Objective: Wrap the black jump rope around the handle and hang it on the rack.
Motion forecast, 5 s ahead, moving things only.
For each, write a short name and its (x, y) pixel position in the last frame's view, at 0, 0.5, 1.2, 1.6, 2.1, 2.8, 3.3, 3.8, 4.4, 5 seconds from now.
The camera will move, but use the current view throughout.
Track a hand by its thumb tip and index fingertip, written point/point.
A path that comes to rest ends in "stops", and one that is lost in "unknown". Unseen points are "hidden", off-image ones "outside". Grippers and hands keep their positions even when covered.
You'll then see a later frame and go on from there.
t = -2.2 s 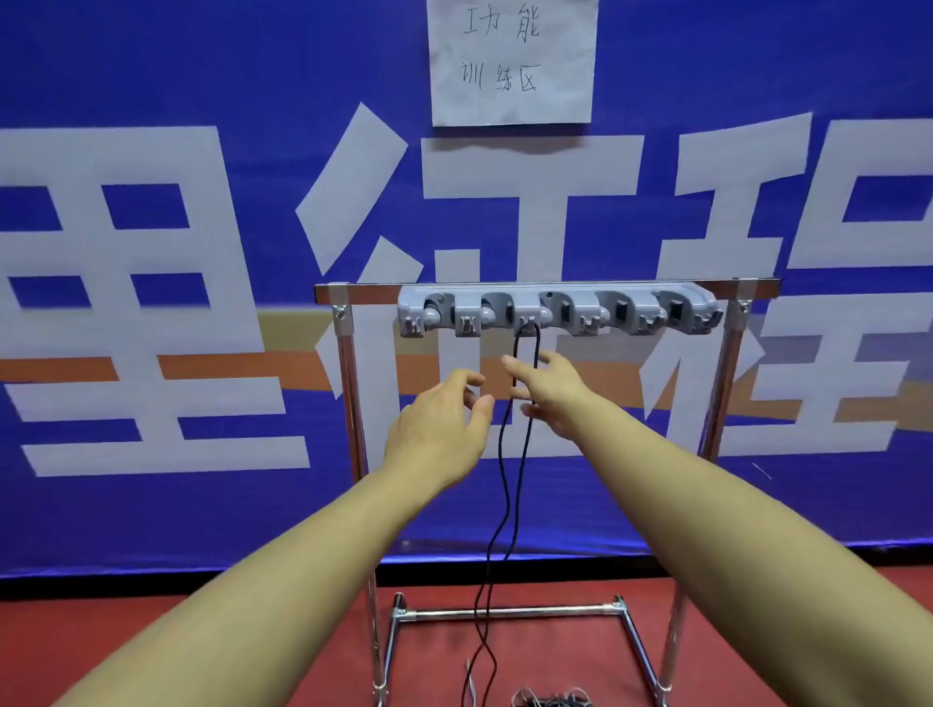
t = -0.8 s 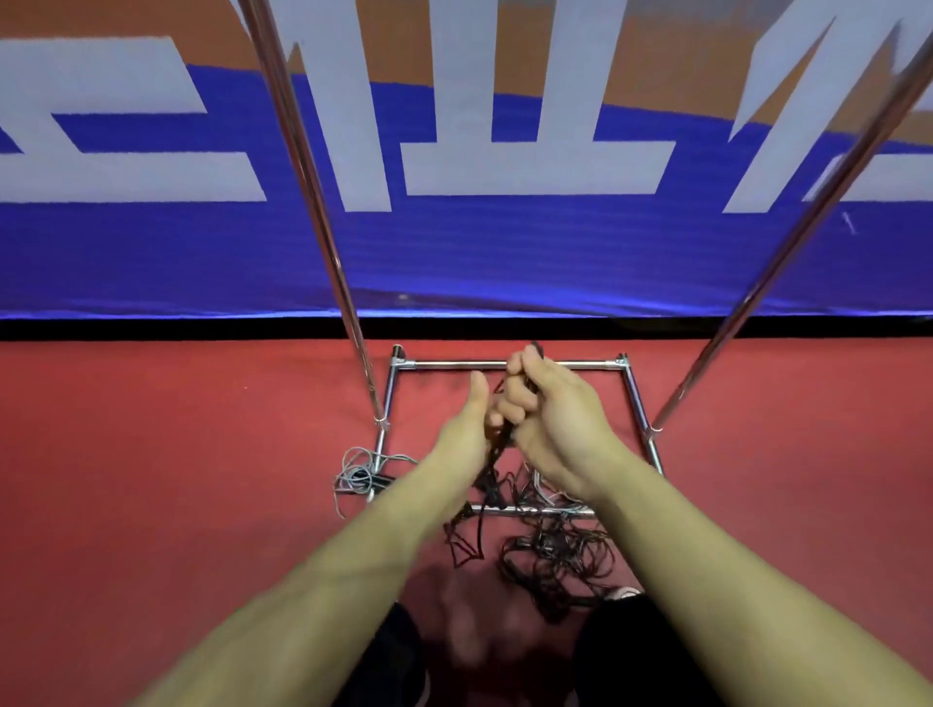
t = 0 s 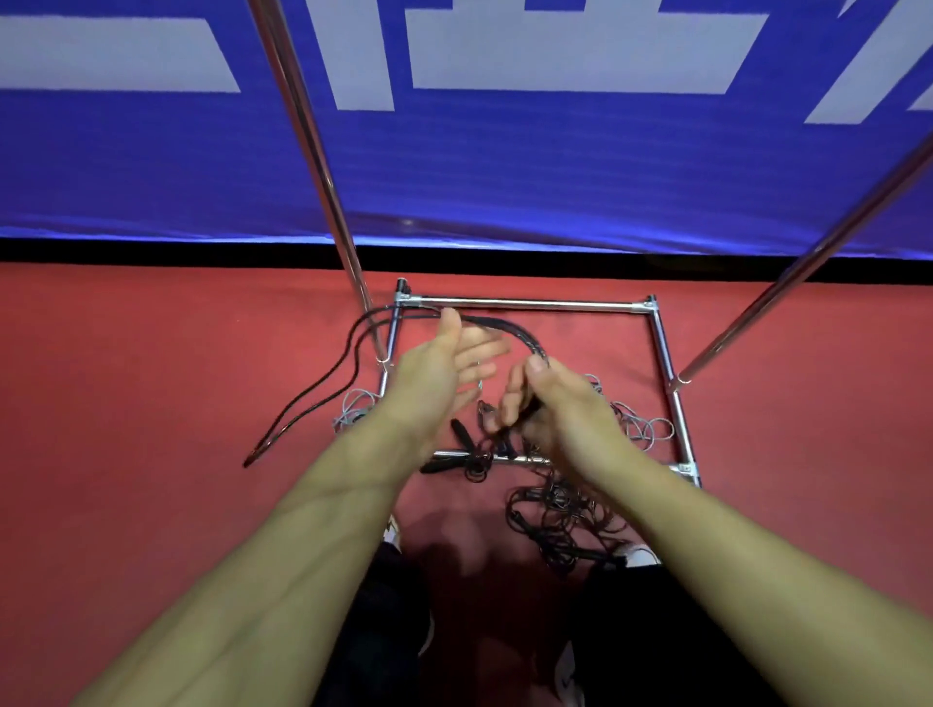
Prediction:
black jump rope: (488, 415) (538, 392) (532, 383) (541, 400) (566, 413) (540, 384) (543, 379) (510, 446) (502, 468) (557, 417)
left hand: (458, 311)/(511, 332) (529, 337)/(552, 345) (541, 319)/(573, 380) (538, 341)/(560, 363) (592, 387)/(597, 400) (588, 378)/(578, 392) (561, 357)/(566, 355) (591, 379)/(573, 407) (589, 415)/(579, 436) (636, 454)/(621, 410)
right hand: (525, 354)/(509, 389) (610, 292)/(578, 301) (637, 279)/(610, 286) (687, 267)/(632, 279) (599, 299)/(579, 306) (560, 334)/(537, 356) (667, 291)/(648, 287) (536, 418)/(525, 343) (602, 319)/(605, 315) (865, 217)/(871, 197)

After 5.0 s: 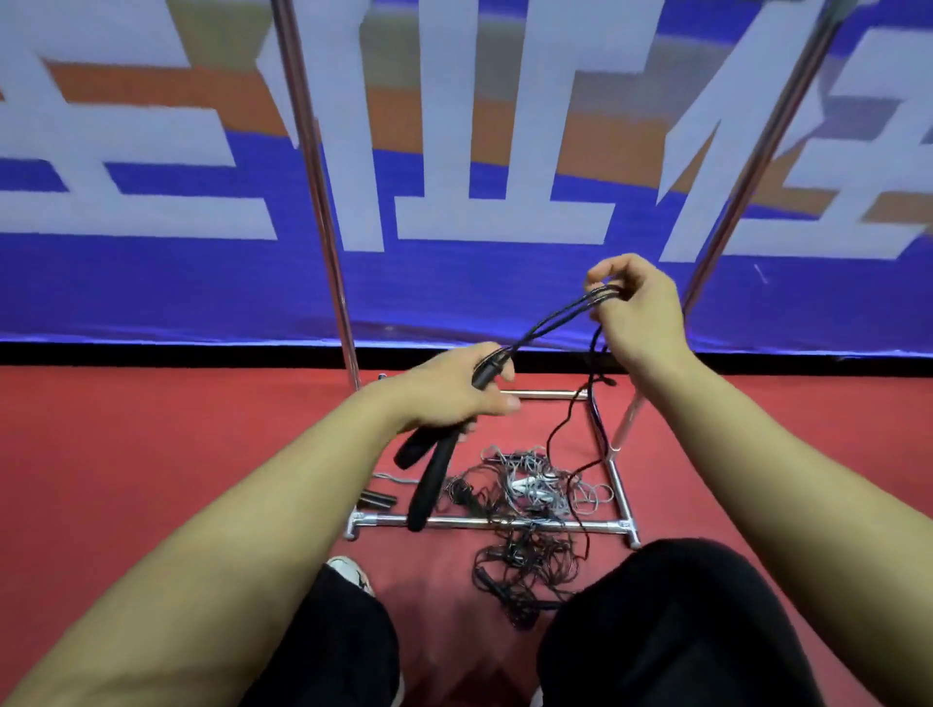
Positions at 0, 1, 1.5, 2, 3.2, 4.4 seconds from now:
black jump rope: (474, 391) (514, 319) (542, 443) (528, 315) (483, 43) (444, 404)
left hand: (513, 405)/(505, 384) (553, 212)/(554, 272) (547, 331)/(557, 394) (543, 327)/(542, 307) (311, 32)/(340, 49) (450, 390)/(447, 388)
right hand: (599, 291)/(588, 281) (624, 228)/(618, 252) (567, 331)/(570, 335) (590, 240)/(588, 246) outside (502, 395)/(520, 395)

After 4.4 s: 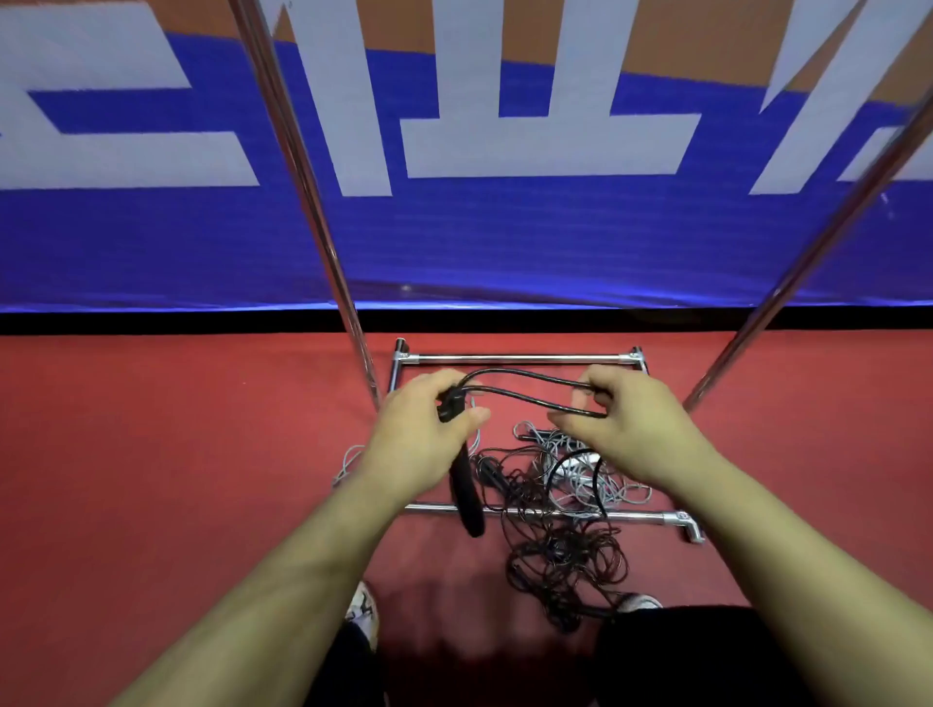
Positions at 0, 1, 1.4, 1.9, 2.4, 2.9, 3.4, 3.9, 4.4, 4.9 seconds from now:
black jump rope: (474, 430) (496, 418) (509, 405) (547, 423) (505, 379) (471, 391) (487, 402) (525, 409) (502, 429) (523, 462)
left hand: (481, 409)/(477, 406) (467, 361)/(488, 352) (469, 367)/(488, 374) (567, 444)/(568, 403) (441, 327)/(460, 358) (400, 329)/(420, 355) (428, 324)/(433, 336) (455, 362)/(480, 351) (437, 347)/(452, 356) (461, 370)/(480, 390)
right hand: (556, 416)/(582, 420) (471, 481)/(468, 508) (501, 409)/(482, 426) (558, 371)/(533, 428) (505, 409)/(513, 435) (503, 434)/(486, 447) (468, 431)/(453, 468) (514, 389)/(525, 437) (473, 446)/(476, 503) (517, 420)/(505, 414)

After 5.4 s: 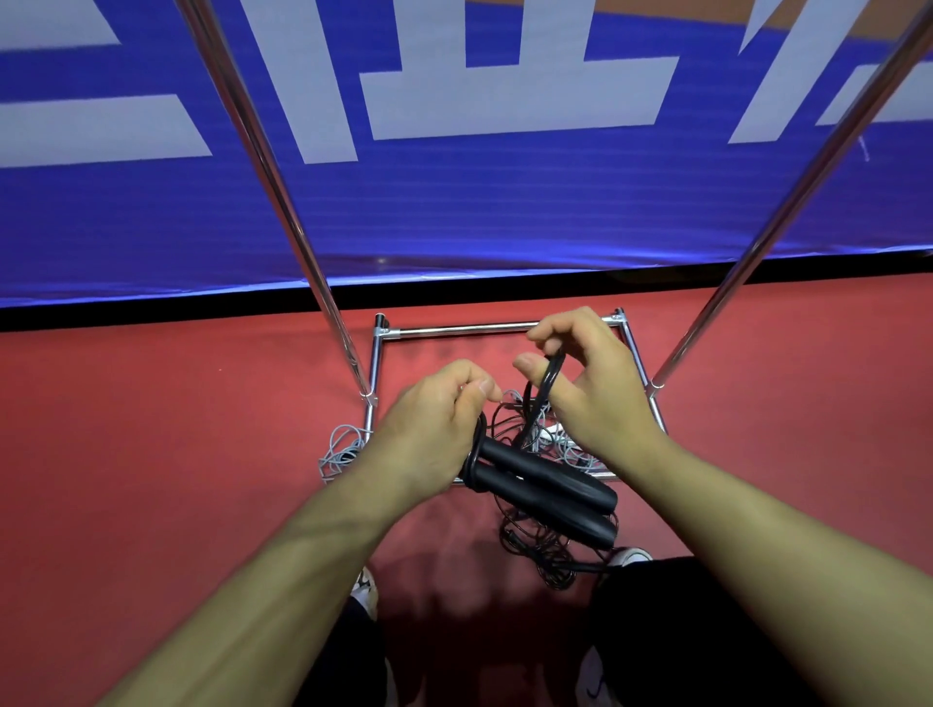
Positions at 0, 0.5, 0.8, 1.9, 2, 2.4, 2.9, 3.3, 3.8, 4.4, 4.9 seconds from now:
black jump rope: (522, 474) (468, 415) (446, 367) (441, 355) (449, 360) (496, 459) (458, 397) (467, 387) (458, 376) (488, 407) (498, 399)
left hand: (479, 381)/(497, 399) (410, 340)/(421, 346) (353, 302)/(383, 299) (333, 296)/(367, 293) (345, 294)/(379, 295) (448, 357)/(468, 371) (381, 323)/(409, 321) (370, 312)/(399, 310) (353, 315)/(388, 316) (424, 321)/(433, 324) (432, 324)/(452, 348)
right hand: (517, 355)/(529, 339) (512, 439)/(516, 438) (444, 484)/(436, 501) (474, 428)/(475, 450) (491, 421)/(478, 430) (540, 331)/(518, 328) (489, 464)/(471, 455) (463, 456)/(436, 448) (468, 420)/(437, 412) (485, 377)/(448, 435) (476, 379)/(482, 437)

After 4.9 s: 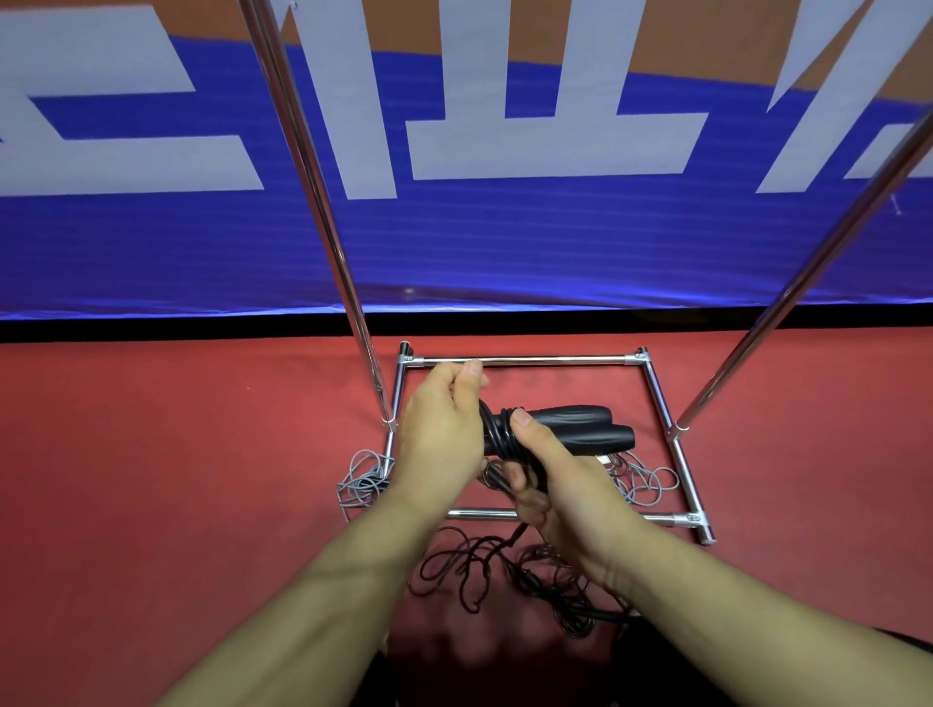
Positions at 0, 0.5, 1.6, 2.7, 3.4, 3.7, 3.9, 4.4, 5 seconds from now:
black jump rope: (532, 434) (526, 428) (543, 486) (496, 398) (488, 393) (482, 388) (481, 355) (611, 270) (520, 302)
left hand: (470, 357)/(488, 381) (474, 377)/(477, 351) (490, 393)/(519, 394) (408, 349)/(443, 351) (397, 348)/(432, 350) (390, 346)/(426, 346) (376, 311)/(414, 309) outside (381, 206)/(417, 204)
right hand: (513, 414)/(515, 472) (519, 403)/(515, 448) (537, 443)/(526, 434) (507, 473)/(503, 488) (508, 468)/(493, 474) (519, 436)/(485, 447) (510, 431)/(479, 436) (648, 221)/(609, 209) (624, 313)/(609, 294)

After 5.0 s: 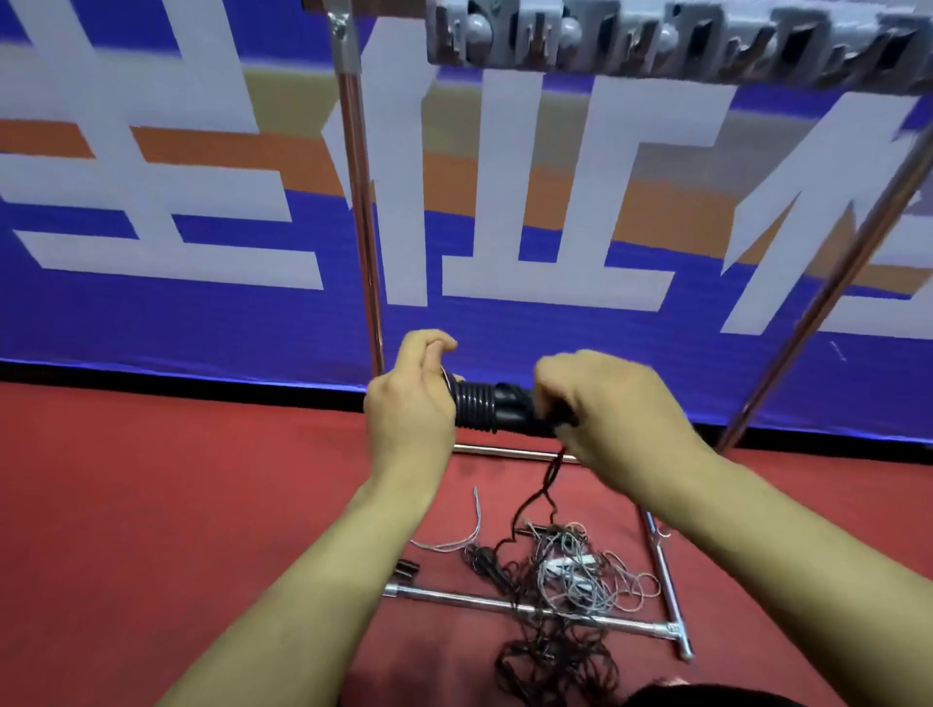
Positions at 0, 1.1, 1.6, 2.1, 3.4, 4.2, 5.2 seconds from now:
black jump rope: (506, 410) (517, 527) (503, 526) (494, 495) (497, 491) (492, 476) (506, 493)
left hand: (430, 346)/(450, 344) (466, 457)/(486, 465) (469, 464)/(481, 466) (443, 439)/(455, 433) (441, 443)/(458, 442) (429, 436)/(449, 435) (456, 448)/(474, 450)
right hand: (568, 423)/(552, 412) (519, 532)/(518, 527) (535, 548)/(522, 525) (502, 532)/(501, 539) (505, 514)/(494, 532) (512, 505)/(492, 505) (512, 488)/(493, 547)

